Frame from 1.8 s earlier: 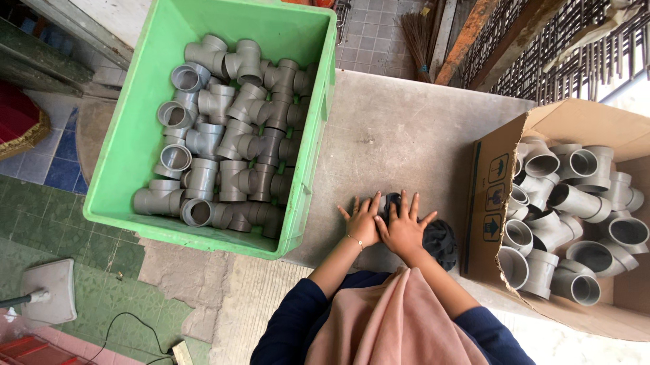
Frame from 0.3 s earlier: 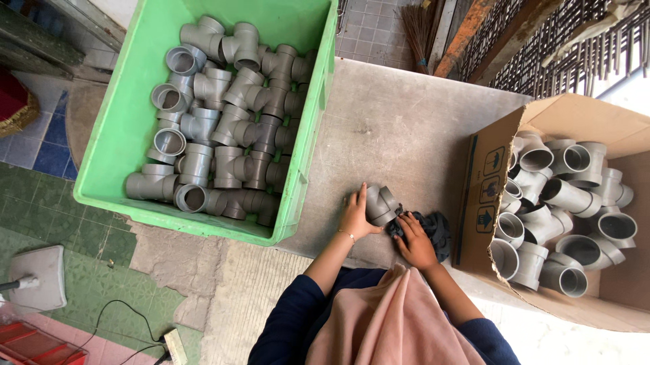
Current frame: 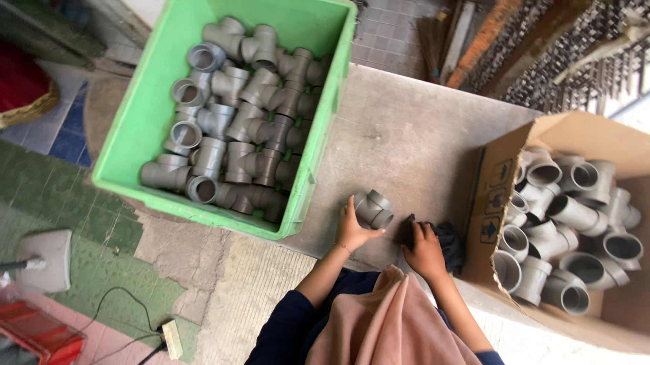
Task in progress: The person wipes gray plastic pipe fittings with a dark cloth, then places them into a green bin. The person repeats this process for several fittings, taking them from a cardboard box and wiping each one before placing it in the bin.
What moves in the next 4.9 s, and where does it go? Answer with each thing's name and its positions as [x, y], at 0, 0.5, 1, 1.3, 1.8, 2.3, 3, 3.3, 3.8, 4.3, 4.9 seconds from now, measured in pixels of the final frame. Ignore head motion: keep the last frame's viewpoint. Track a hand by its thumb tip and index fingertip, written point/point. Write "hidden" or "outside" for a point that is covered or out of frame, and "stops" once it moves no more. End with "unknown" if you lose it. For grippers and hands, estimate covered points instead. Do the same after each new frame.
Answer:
gray plastic tee pipe fitting: [373, 210] [360, 194] [243, 181] [245, 193] [260, 201] [261, 208] [252, 202] [253, 201] [251, 198] [249, 198] [246, 197]
dark cloth: [443, 243] [431, 233] stops
left hand: [383, 233]/[352, 195] [357, 230]/[324, 182] [223, 197]/[221, 167] [228, 208]/[230, 195] [237, 206]/[233, 206] [231, 209]/[256, 180] [233, 213]/[259, 182] [242, 211]/[265, 178] [246, 202]/[265, 173] [311, 189]/[333, 144] [510, 275]/[556, 244]
right hand: [401, 247]/[412, 221] [377, 224]/[395, 183] [257, 214]/[266, 172] [254, 210]/[267, 184] [278, 218]/[288, 193] [276, 214]/[290, 195] [268, 214]/[273, 185] [270, 216]/[269, 189] [267, 207]/[261, 185] [331, 186]/[319, 158] [538, 274]/[546, 256]

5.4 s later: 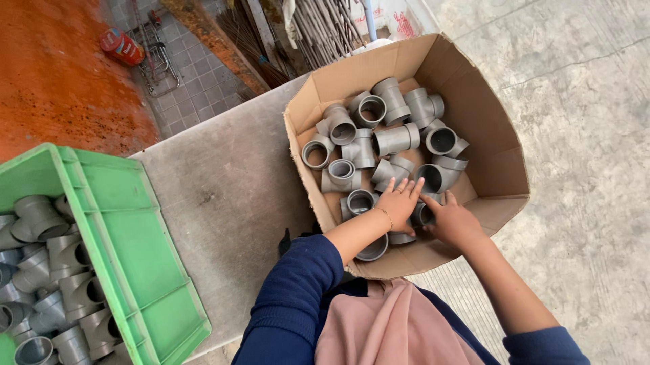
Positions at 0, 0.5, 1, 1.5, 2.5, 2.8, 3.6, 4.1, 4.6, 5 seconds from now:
gray plastic tee pipe fitting: [426, 215] [425, 208] [420, 212] [275, 252] [226, 281] [224, 289] [225, 285] [219, 286] [222, 278] [221, 280]
dark cloth: [292, 241] [292, 241] [292, 241] [292, 241] [294, 258] [291, 259] [297, 255] [277, 262] [287, 257] [284, 258]
left hand: [413, 235]/[422, 179] [423, 228]/[424, 178] [401, 250]/[421, 191] [288, 281]/[261, 241] [252, 298]/[221, 264] stops
right hand: [427, 229]/[423, 198] [426, 226]/[444, 187] [447, 229]/[442, 185] [312, 253]/[306, 209] [260, 288]/[239, 278] [240, 274]/[225, 262] [232, 265]/[233, 248] [238, 294]/[227, 271] [225, 276]/[228, 252] [234, 286]/[229, 259]

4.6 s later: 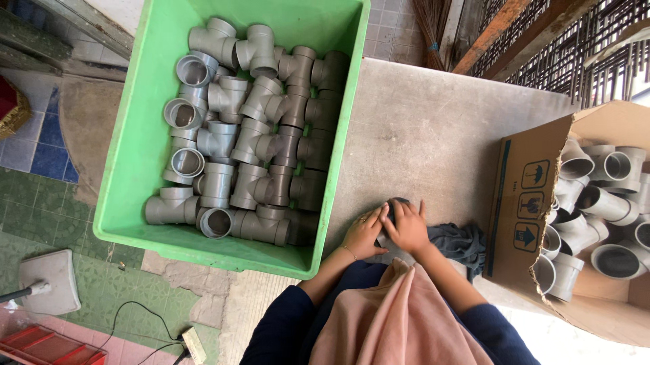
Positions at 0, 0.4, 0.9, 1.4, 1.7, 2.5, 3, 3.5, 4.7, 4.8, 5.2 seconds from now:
left hand: [386, 253]/[388, 207] [383, 250]/[387, 205] [377, 251]/[384, 205] [388, 252]/[380, 202] [386, 252]/[380, 202] [390, 251]/[379, 202] [378, 246]/[380, 201] [371, 244]/[378, 204] [379, 238]/[376, 204] [386, 250]/[379, 203] [388, 253]/[387, 205]
right hand: [380, 218]/[390, 198] [385, 232]/[393, 205] [374, 248]/[379, 216] [375, 219]/[382, 194] [395, 254]/[394, 228] [382, 256]/[399, 224] [375, 244]/[380, 210] [397, 240]/[413, 211] [372, 245]/[378, 215] [378, 237]/[394, 205] [382, 234]/[401, 207]

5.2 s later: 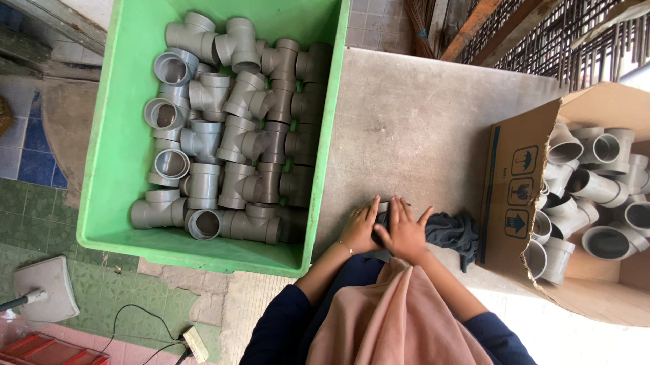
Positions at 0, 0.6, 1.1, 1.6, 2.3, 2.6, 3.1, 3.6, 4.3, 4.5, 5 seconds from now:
gray plastic tee pipe fitting: [385, 214] [390, 216] [389, 214] [390, 207] [388, 214] [392, 218] [398, 225] [410, 222] [404, 221] [409, 217] [416, 220]
dark cloth: [447, 232] [446, 233] [445, 234] [439, 235] [441, 236] [444, 235] [444, 240] [466, 240] [453, 234] [449, 236] [457, 236]
left hand: [381, 245]/[379, 196] [380, 251]/[385, 200] [379, 252]/[384, 201] [382, 254]/[384, 206] [384, 253]/[385, 205] [383, 251]/[387, 202] [390, 244]/[375, 199] [411, 245]/[396, 198] [408, 245]/[411, 188] [421, 248]/[419, 190] [416, 243]/[429, 194]
right hand: [374, 226]/[392, 198] [393, 241]/[395, 214] [383, 220]/[396, 198] [384, 197]/[393, 193] [379, 209]/[395, 185] [386, 247]/[389, 220] [440, 259]/[445, 239] [425, 231]/[433, 211] [420, 241]/[415, 229] [451, 231]/[446, 219] [417, 255]/[418, 230]

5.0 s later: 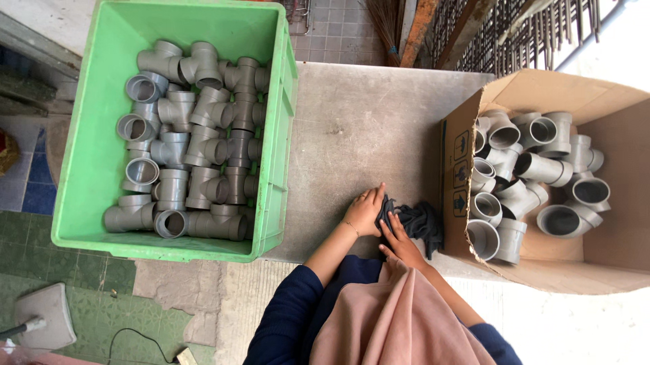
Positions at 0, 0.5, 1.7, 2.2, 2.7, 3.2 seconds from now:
gray plastic tee pipe fitting: [376, 210] [368, 210] hidden [353, 212] [344, 205] [337, 206]
dark cloth: [414, 222] [414, 222] [409, 222] [410, 224] [409, 221] [400, 215]
left hand: [378, 233]/[384, 184] [371, 238]/[364, 185] [364, 238]/[357, 186] [340, 235]/[358, 185] [344, 236]/[334, 202] [338, 230]/[334, 198]
right hand: [379, 244]/[378, 219] [371, 241]/[373, 214] [355, 215]/[354, 193] [364, 239]/[360, 223] [369, 209]/[366, 200] [338, 181]/[344, 184]

